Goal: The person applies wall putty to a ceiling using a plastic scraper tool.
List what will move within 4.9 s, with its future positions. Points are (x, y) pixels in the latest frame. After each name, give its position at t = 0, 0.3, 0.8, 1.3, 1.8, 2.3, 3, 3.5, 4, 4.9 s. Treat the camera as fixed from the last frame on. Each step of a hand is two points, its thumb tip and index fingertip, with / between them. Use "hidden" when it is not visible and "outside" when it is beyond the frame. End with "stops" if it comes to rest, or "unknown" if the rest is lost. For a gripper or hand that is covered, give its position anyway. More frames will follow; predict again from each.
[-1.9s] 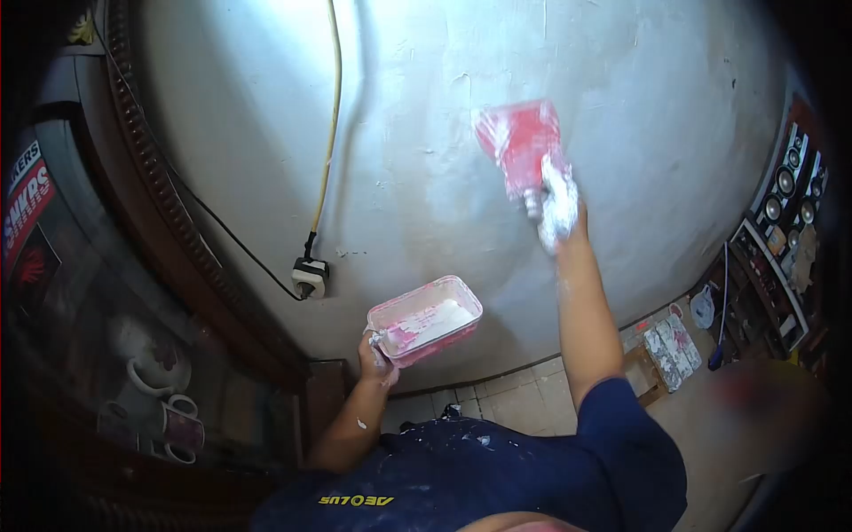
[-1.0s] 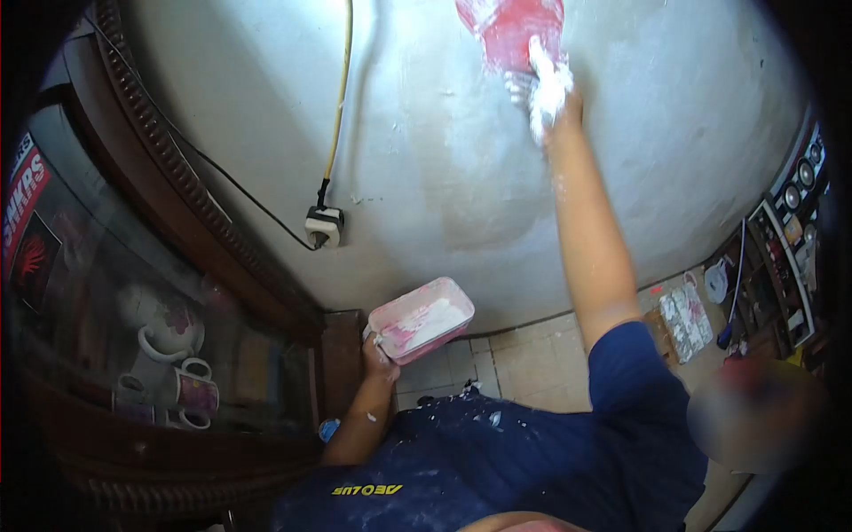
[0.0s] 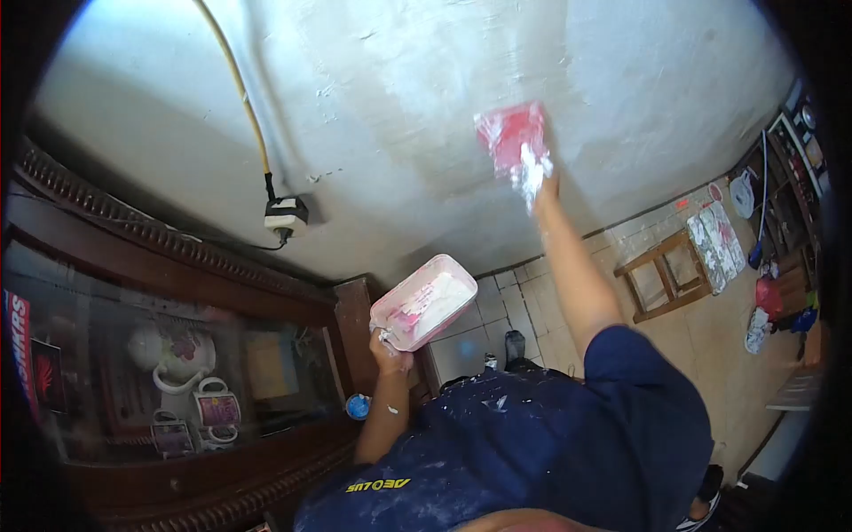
red plastic scraper: (513, 136) (526, 232) (558, 278) (554, 243) (598, 249) (551, 280) (490, 187) (426, 193) (441, 206) (370, 129)
pink rectangular putty tub: (425, 302) (441, 287) (486, 222) (519, 214) (529, 236) (519, 247) (441, 249) (403, 259) (410, 266) (371, 267)
left hand: (385, 321)/(391, 302) (398, 300)/(406, 284) (437, 233)/(444, 218) (485, 219)/(482, 204) (496, 245)/(482, 210) (497, 247)/(483, 227) (393, 258)/(389, 243) (357, 266)/(356, 252) (367, 273)/(362, 258) (321, 272)/(328, 254)
right hand: (522, 150)/(523, 151) (543, 237)/(538, 235) (579, 272)/(574, 271) (586, 273)/(579, 249) (619, 249)/(617, 237) (560, 265)/(560, 262) (515, 198)/(495, 195) (448, 217)/(430, 196) (459, 222)/(440, 200) (384, 150)/(388, 142)

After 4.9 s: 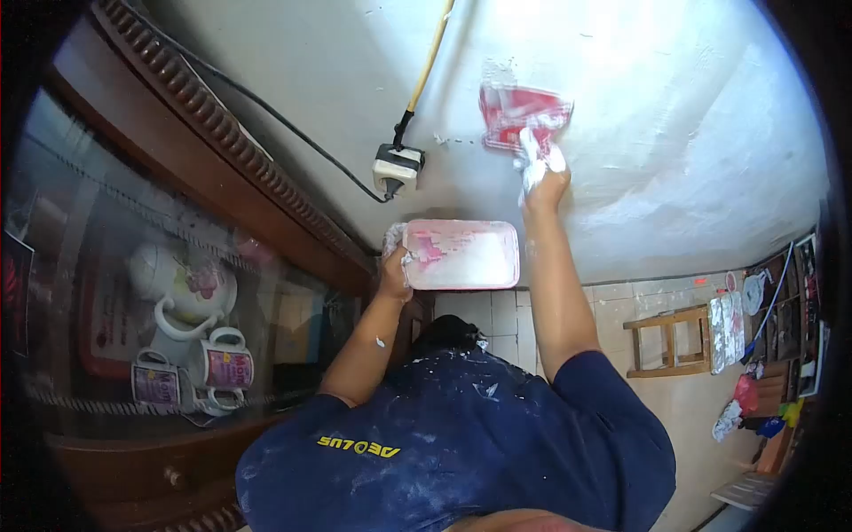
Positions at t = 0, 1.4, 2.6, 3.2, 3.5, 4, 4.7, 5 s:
red plastic scraper: (522, 116) (522, 202) (498, 211) (527, 198) (565, 93) (541, 152) (534, 93) (518, 231)
pink rectangular putty tub: (461, 254) (440, 264) (422, 273) (417, 268) (421, 266) (419, 266) (413, 260) (409, 258)
left hand: (403, 242)/(415, 225) (387, 252)/(400, 233) (361, 253)/(385, 237) (355, 249)/(380, 235) (359, 246)/(382, 234) (362, 248)/(385, 233) (352, 246)/(375, 234) (350, 248)/(372, 236)
right hand: (530, 142)/(533, 136) (532, 214)/(535, 206) (510, 222)/(512, 218) (536, 211)/(537, 204) (571, 135)/(573, 120) (544, 178)/(549, 167) (543, 121)/(545, 114) (523, 241)/(524, 238)

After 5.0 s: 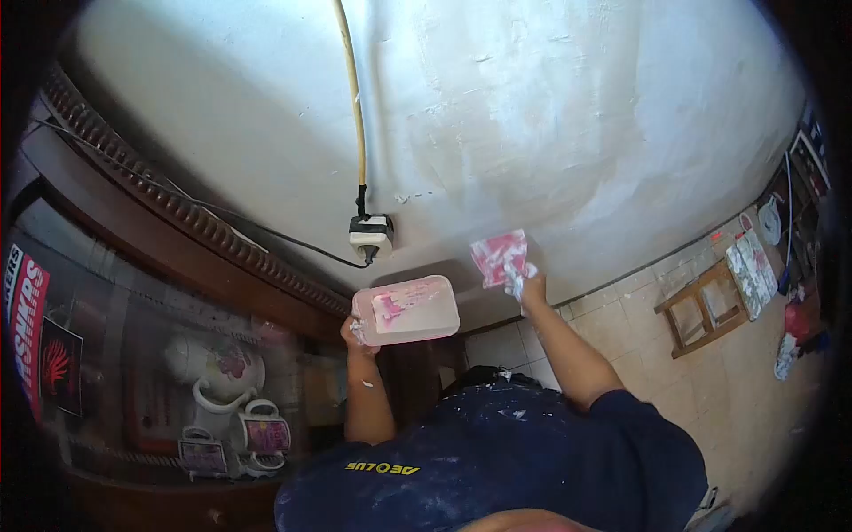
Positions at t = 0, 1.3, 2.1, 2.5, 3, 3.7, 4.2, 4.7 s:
red plastic scraper: (501, 257) (492, 315) (466, 309) (471, 331) (462, 324) (470, 316) (495, 314) (520, 306)
pink rectangular putty tub: (407, 310) (477, 308) (484, 321) (492, 327) (491, 323) (487, 322) (477, 320) (466, 309)
left hand: (352, 312)/(369, 297) (432, 301)/(434, 284) (446, 315)/(452, 296) (448, 318)/(456, 302) (452, 312)/(460, 296) (444, 307)/(452, 292) (436, 310)/(443, 292) (425, 302)/(430, 289)
right hand: (507, 265)/(509, 262) (516, 328)/(514, 307) (491, 327)/(481, 314) (498, 351)/(487, 344) (488, 346)/(476, 335) (489, 330)/(477, 322) (515, 325)/(503, 301) (538, 317)/(538, 304)

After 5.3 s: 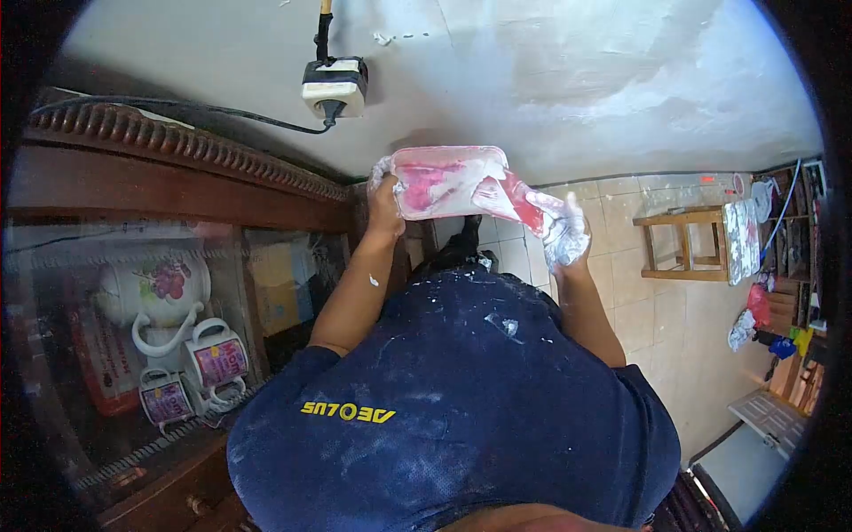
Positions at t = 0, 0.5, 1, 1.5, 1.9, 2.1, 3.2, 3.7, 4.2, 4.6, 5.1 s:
red plastic scraper: (507, 197) (512, 198) (526, 175) (538, 173) (529, 183) (541, 177) (549, 155) (519, 164) (529, 141) (564, 168) (516, 151)
pink rectangular putty tub: (450, 181) (452, 182) (453, 187) (452, 178) (452, 167) (464, 153) (444, 153) stops
left hand: (395, 175)/(403, 155) (399, 174)/(405, 155) (404, 176)/(411, 160) (403, 172)/(406, 150) (405, 160)/(411, 140) (409, 149)/(417, 130) (389, 150)/(395, 140) (392, 151)/(394, 130) (402, 152)/(400, 129) (394, 152)/(397, 135) (390, 150)/(399, 136)
right hand: (553, 200)/(538, 191) (538, 207)/(551, 163) (548, 180)/(553, 149) (558, 185)/(574, 163) (551, 179)/(558, 158) (553, 170)/(555, 155) (581, 177)/(571, 164) (528, 145)/(531, 142) (543, 122)/(542, 116) (574, 152)/(575, 146) (548, 192)/(535, 179)

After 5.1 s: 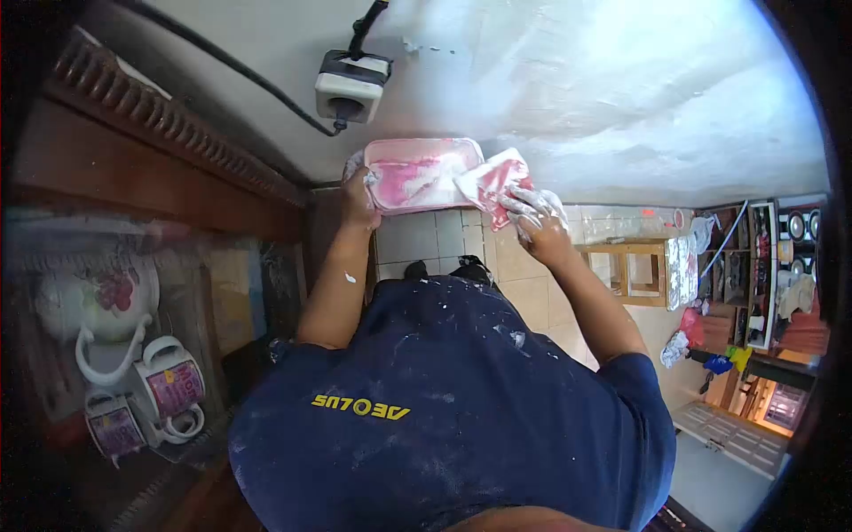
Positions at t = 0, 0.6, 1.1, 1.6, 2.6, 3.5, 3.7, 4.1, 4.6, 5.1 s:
red plastic scraper: (497, 185) (507, 190) (507, 210) (493, 182) (534, 179) (522, 209) (520, 218) (535, 235) (542, 212) (483, 216)
pink rectangular putty tub: (425, 174) (422, 179) (408, 178) (418, 178) (431, 186) (438, 199) (434, 204) (432, 212) (434, 204) (435, 211)
left hand: (366, 165)/(377, 150) (370, 174)/(373, 156) (358, 169)/(364, 155) (359, 164)/(376, 154) (371, 172)/(377, 153) (368, 171)/(393, 163) (363, 173)/(392, 170) (362, 180)/(383, 184) (368, 178)/(386, 161) (381, 187)/(396, 172)
right hand: (521, 228)/(513, 215) (528, 177)/(526, 171) (520, 191)/(522, 192) (524, 212)/(524, 207) (560, 168)/(554, 156) (547, 245)/(541, 231) (551, 253)/(542, 239) (562, 271)/(553, 257) (571, 216)/(561, 208) (506, 204)/(503, 201)

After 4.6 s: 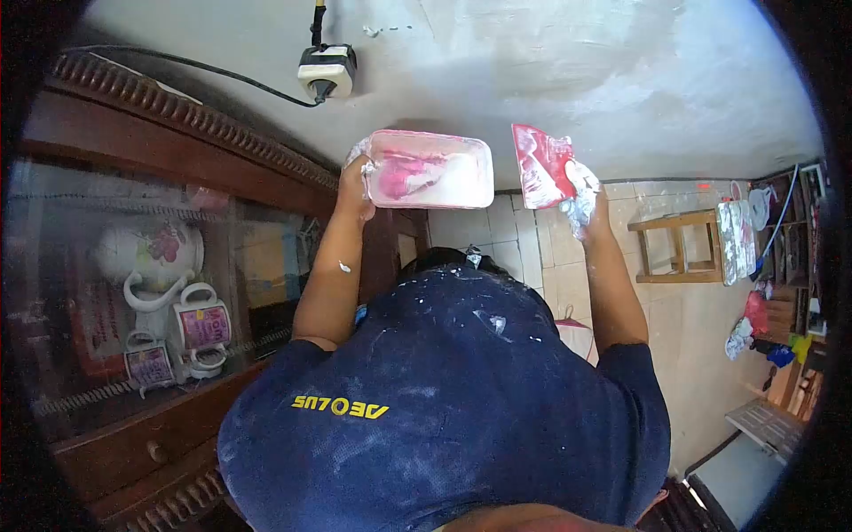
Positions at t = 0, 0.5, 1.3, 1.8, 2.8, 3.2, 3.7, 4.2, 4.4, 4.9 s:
red plastic scraper: (543, 166) (486, 178) (541, 177) (524, 134) (482, 181) (494, 145) (485, 127) (491, 68) (475, 76) (484, 15)
left hand: (365, 152)/(384, 137) (379, 158)/(393, 145) (378, 163)/(386, 147) (383, 166)/(385, 146) (387, 159)/(386, 154) (373, 160)/(379, 149) (371, 158)/(375, 146) (371, 162)/(377, 148) stops
right hand: (573, 165)/(565, 161) (506, 163)/(506, 162) (534, 180)/(524, 191) (543, 140)/(544, 127) (495, 191)/(492, 186) (513, 163)/(481, 164) (523, 132)/(492, 116) (516, 78)/(517, 47) (497, 73)/(500, 65) (513, 15)/(520, 4)

